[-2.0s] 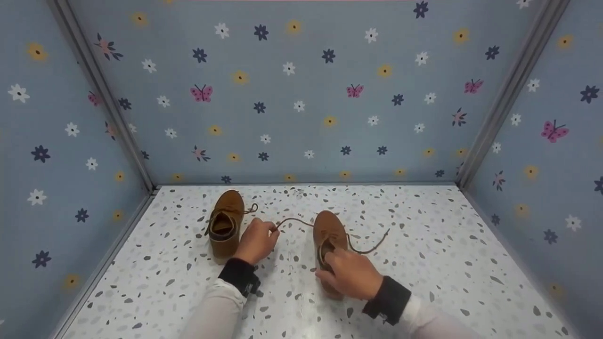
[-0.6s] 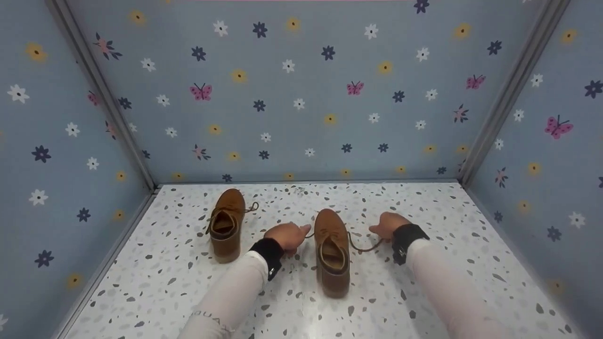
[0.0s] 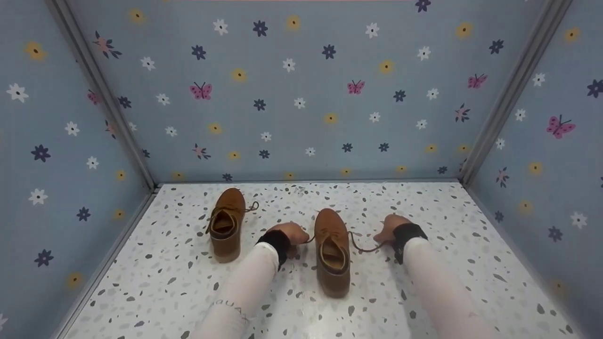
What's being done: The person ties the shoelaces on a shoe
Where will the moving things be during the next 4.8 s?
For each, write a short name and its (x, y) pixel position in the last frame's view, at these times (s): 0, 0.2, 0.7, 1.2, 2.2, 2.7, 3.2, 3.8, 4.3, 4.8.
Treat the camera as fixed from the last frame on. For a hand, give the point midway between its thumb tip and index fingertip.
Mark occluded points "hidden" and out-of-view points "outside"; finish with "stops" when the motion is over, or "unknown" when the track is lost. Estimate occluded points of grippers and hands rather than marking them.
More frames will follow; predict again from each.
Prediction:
brown shoelace: (329, 233) (329, 233) (330, 232) (329, 232) (330, 232) (330, 232) (331, 233) (332, 232) (342, 231) (346, 222)
left hand: (297, 235) (296, 241) (294, 244) (294, 233) (300, 204) (306, 199) (311, 201) (320, 195) (335, 201) (338, 211)
right hand: (375, 234) (376, 234) (377, 235) (382, 235) (378, 214) (371, 210) (370, 197) (369, 194) (362, 185) (352, 174)

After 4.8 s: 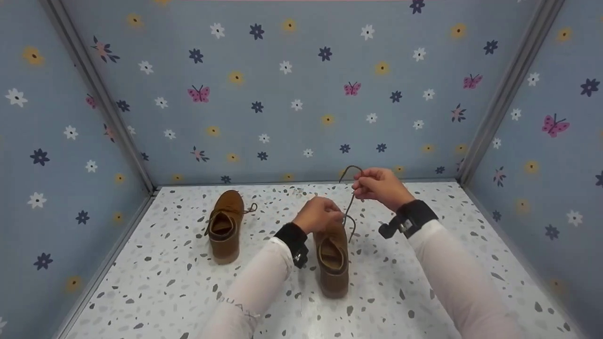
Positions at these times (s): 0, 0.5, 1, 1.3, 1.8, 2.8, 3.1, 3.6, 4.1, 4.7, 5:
left hand: (336, 212) (335, 219) (333, 223) (333, 222) (331, 220) (328, 219) (327, 219) (324, 218) stops
right hand: (349, 175) (339, 171) (335, 172) (340, 175) (353, 185) (346, 224) (353, 221) (362, 216) (363, 212) (357, 212) (351, 219)

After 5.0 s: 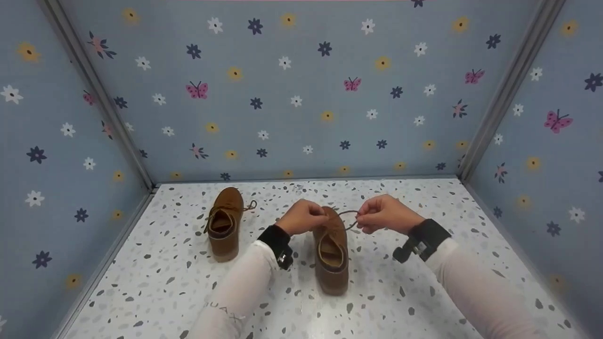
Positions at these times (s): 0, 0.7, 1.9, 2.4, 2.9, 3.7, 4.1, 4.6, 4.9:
right hand: (351, 217) (340, 222) (334, 227) (340, 214) (329, 218) (348, 197) (356, 187) (353, 183) (341, 191)

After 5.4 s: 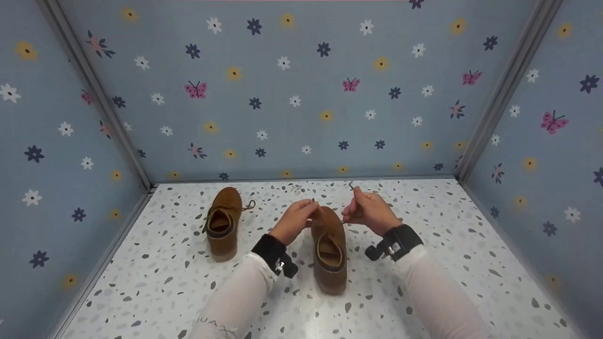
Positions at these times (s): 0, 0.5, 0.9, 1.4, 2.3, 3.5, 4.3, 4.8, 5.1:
left hand: (313, 203) (305, 195) (300, 194) (291, 198) (284, 209) (282, 211) (285, 215) (293, 226) (293, 225)
right hand: (345, 195) (344, 192) (341, 180) (357, 183) (369, 194) (377, 196) (369, 202) (363, 205) (360, 211)

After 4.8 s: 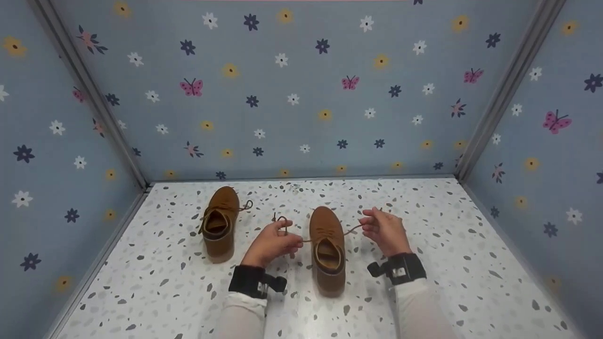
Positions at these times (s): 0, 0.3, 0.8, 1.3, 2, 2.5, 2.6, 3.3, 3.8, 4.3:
right hand: (362, 206) (359, 211) (356, 210) (354, 212) (353, 214) (351, 215) (349, 213) (310, 201) (319, 194) (320, 213)

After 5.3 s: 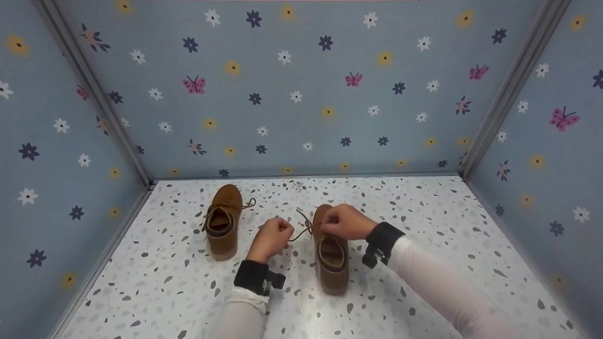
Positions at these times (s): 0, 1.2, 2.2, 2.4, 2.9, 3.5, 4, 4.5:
left hand: (286, 225) (290, 220) (301, 232) (307, 239) (331, 257) (312, 232) (312, 216) (316, 216)
right hand: (317, 225) (319, 221) (322, 216) stops

